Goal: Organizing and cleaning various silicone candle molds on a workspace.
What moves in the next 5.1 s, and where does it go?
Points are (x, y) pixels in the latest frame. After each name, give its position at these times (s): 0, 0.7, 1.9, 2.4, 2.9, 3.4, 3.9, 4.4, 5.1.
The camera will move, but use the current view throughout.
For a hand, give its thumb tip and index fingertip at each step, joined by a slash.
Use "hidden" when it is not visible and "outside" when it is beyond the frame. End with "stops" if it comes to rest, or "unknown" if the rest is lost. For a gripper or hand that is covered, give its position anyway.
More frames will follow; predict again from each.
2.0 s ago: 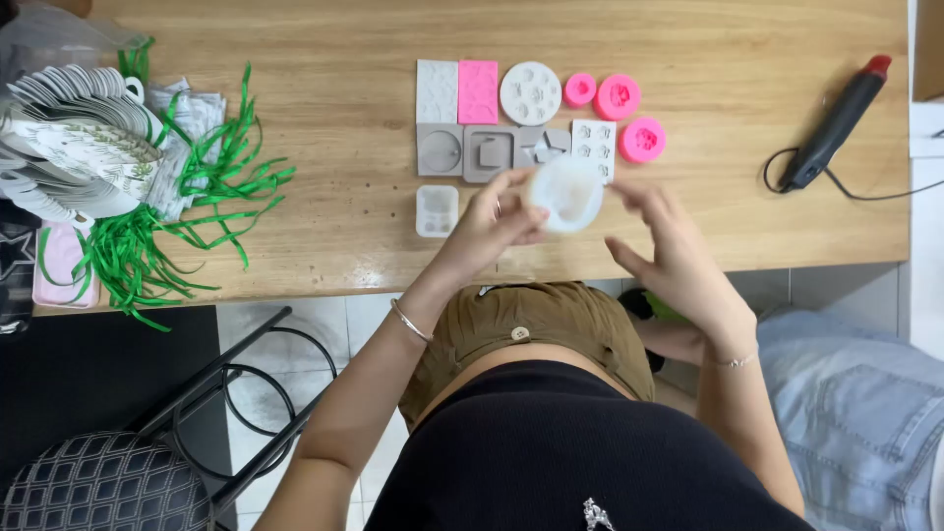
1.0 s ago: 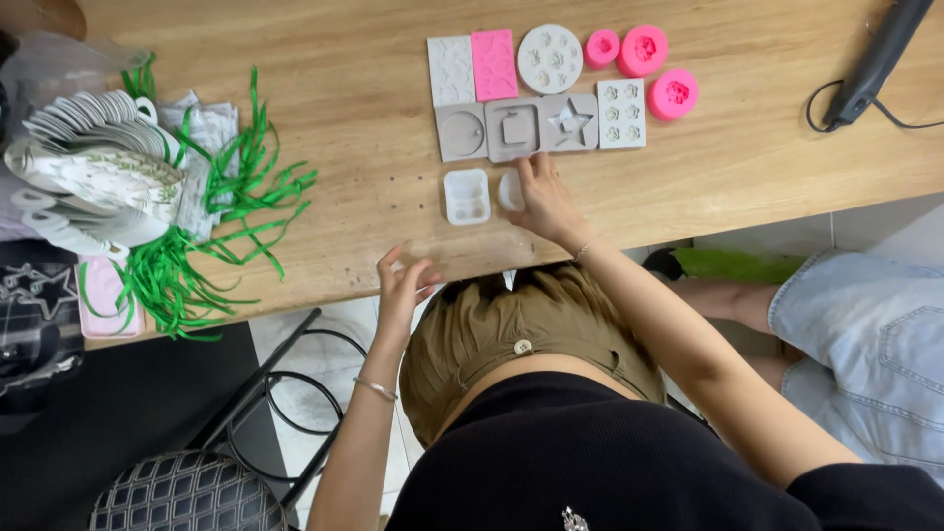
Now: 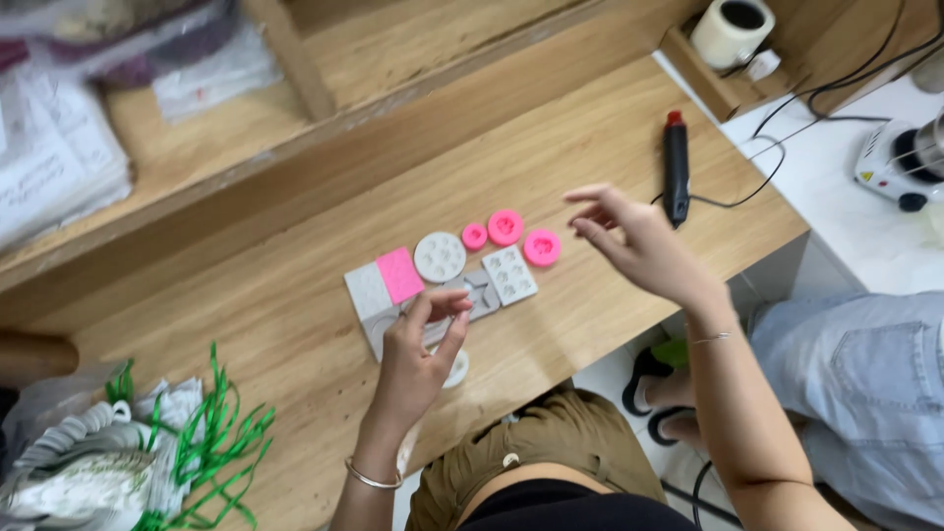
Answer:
peanut-shaped translucent silicone mold: hidden outside outside (694, 71) (510, 333) (504, 343) (502, 346) (499, 357) (499, 357)
left hand: (464, 316)/(462, 295) outside outside (640, 167)/(654, 98) (520, 381)/(514, 329) (436, 403)/(415, 365) (470, 409)/(457, 376) (524, 353)/(520, 313) outside
right hand: (578, 225)/(571, 199) outside outside (724, 110)/(735, 12) (526, 338)/(517, 307) (518, 343)/(517, 320) (517, 347)/(516, 325) (573, 276)/(566, 262) outside

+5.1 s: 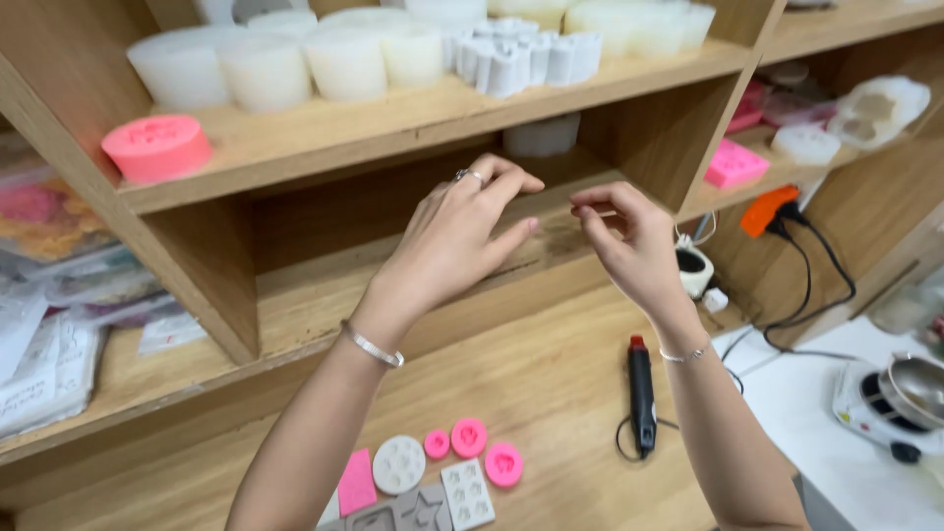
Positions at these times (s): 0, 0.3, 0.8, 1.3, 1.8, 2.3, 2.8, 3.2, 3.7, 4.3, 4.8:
scalloped oval translucent silicone mold: (541, 136) (542, 146) (524, 155) (528, 165) (469, 336) outside outside outside outside outside outside
left hand: (534, 224)/(532, 186) (534, 158)/(529, 115) (513, 160)/(507, 128) (513, 182)/(509, 151) (496, 380)/(478, 355) outside outside outside outside outside outside
right hand: (585, 210)/(577, 199) (554, 165)/(562, 140) (533, 145)/(525, 110) (555, 162)/(534, 151) (573, 341)/(556, 302) outside outside/(513, 522) (514, 525)/(516, 516) outside/(500, 519) outside/(394, 521) outside

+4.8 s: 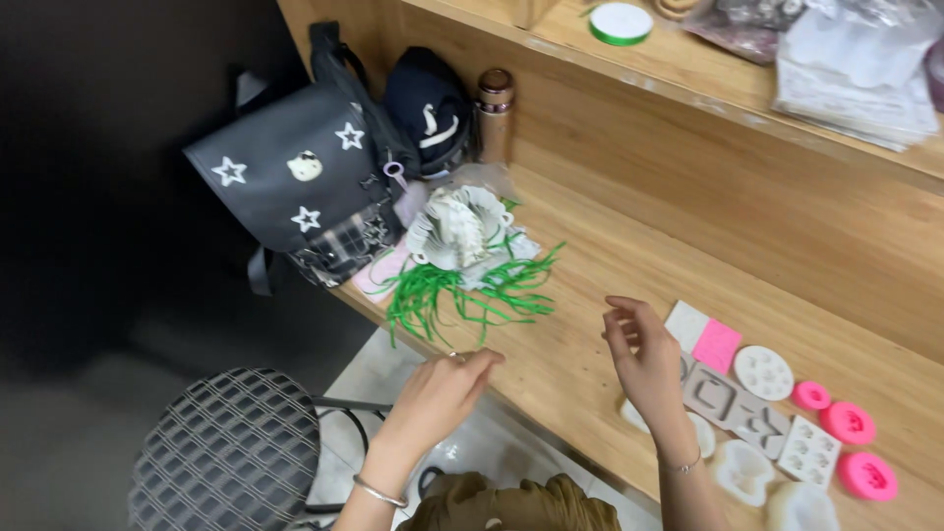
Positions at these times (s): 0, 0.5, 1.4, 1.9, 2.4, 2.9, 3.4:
white tissue: hidden hidden outside outside outside (547, 106) (687, 318)
left hand: (493, 381)/(493, 372) (385, 335)/(397, 315) (348, 31)/(344, 2) (341, 6)/outside outside (546, 208)/(521, 102) (681, 330)/(684, 297)
right hand: (612, 319)/(615, 301) (505, 174)/(499, 164) outside outside outside (605, 130)/(594, 114) (731, 351)/(776, 329)

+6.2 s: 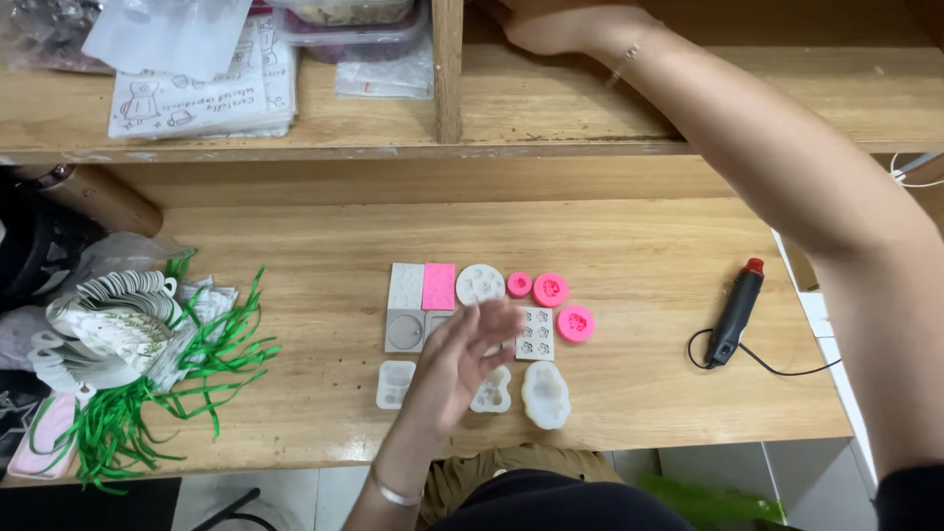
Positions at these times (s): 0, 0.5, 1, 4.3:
left hand: (474, 305)/(507, 301) (519, 121)/(587, 127) (523, 132)/(583, 128) (595, 188)/(656, 186)
right hand: (487, 20)/(464, 15) (670, 69)/(642, 60) (729, 85)/(723, 63) (657, 10)/(660, 14)

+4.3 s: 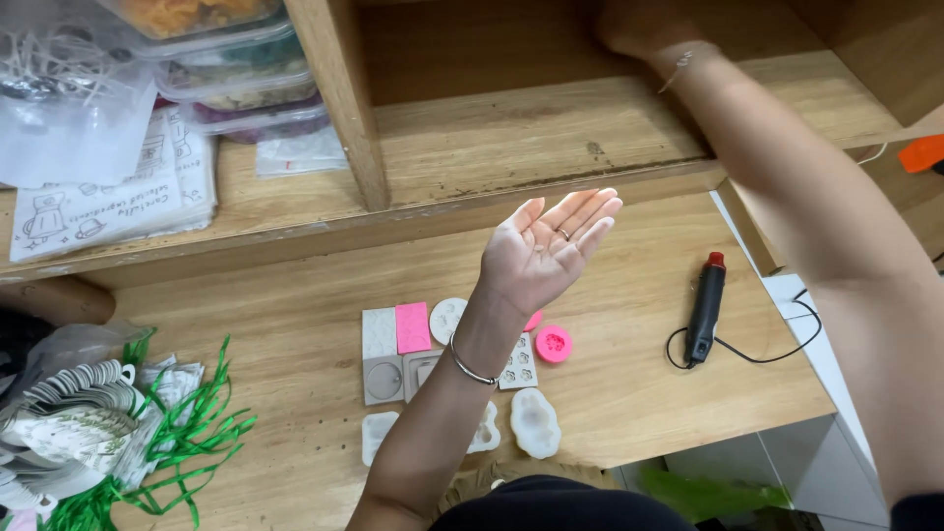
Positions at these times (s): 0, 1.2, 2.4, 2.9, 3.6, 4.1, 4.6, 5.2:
white tissue: hidden hidden (668, 111) hidden hidden (631, 89) (618, 239) (610, 338)
left hand: (539, 199)/(597, 188) (541, 181)/(607, 174) (623, 184)/(675, 181) (567, 195)/(624, 183) (473, 207)/(521, 190) (480, 191)/(537, 178) (507, 196)/(567, 187) (521, 255)/(582, 246)
right hand: (571, 21)/(575, 24) (698, 81)/(673, 63) (712, 157)/(676, 126) unknown

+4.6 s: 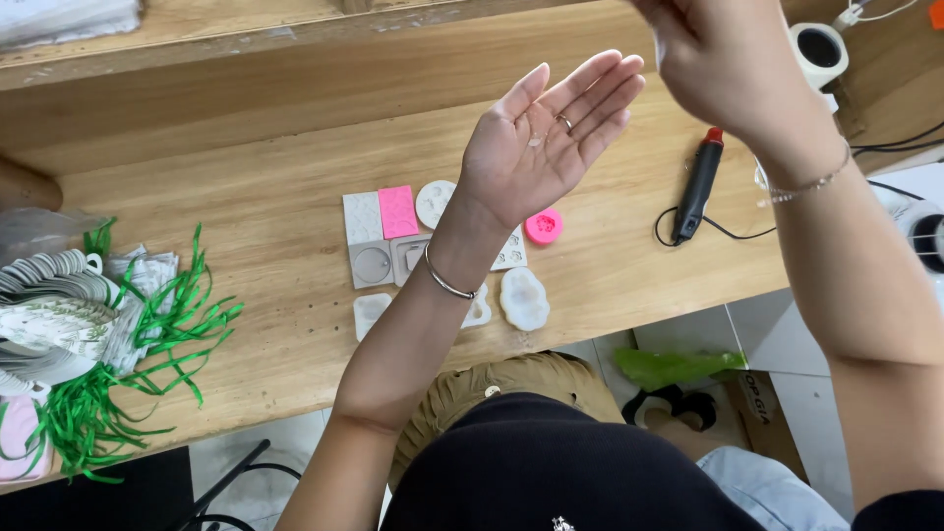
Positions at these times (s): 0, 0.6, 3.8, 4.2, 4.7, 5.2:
white tissue: (645, 135) (613, 247) (736, 82) (653, 103) (617, 118) (565, 225)
left hand: (544, 68)/(619, 57) (561, 142)/(632, 131) (526, 304)/(515, 277) (555, 326)/(537, 304) (503, 331)/(484, 316) (368, 316)/(330, 257)
right hand: outside/(644, 4) (627, 219)/(621, 218) (915, 153)/(879, 154) (638, 127)/(642, 98) (611, 138)/(607, 134) (564, 243)/(559, 231)

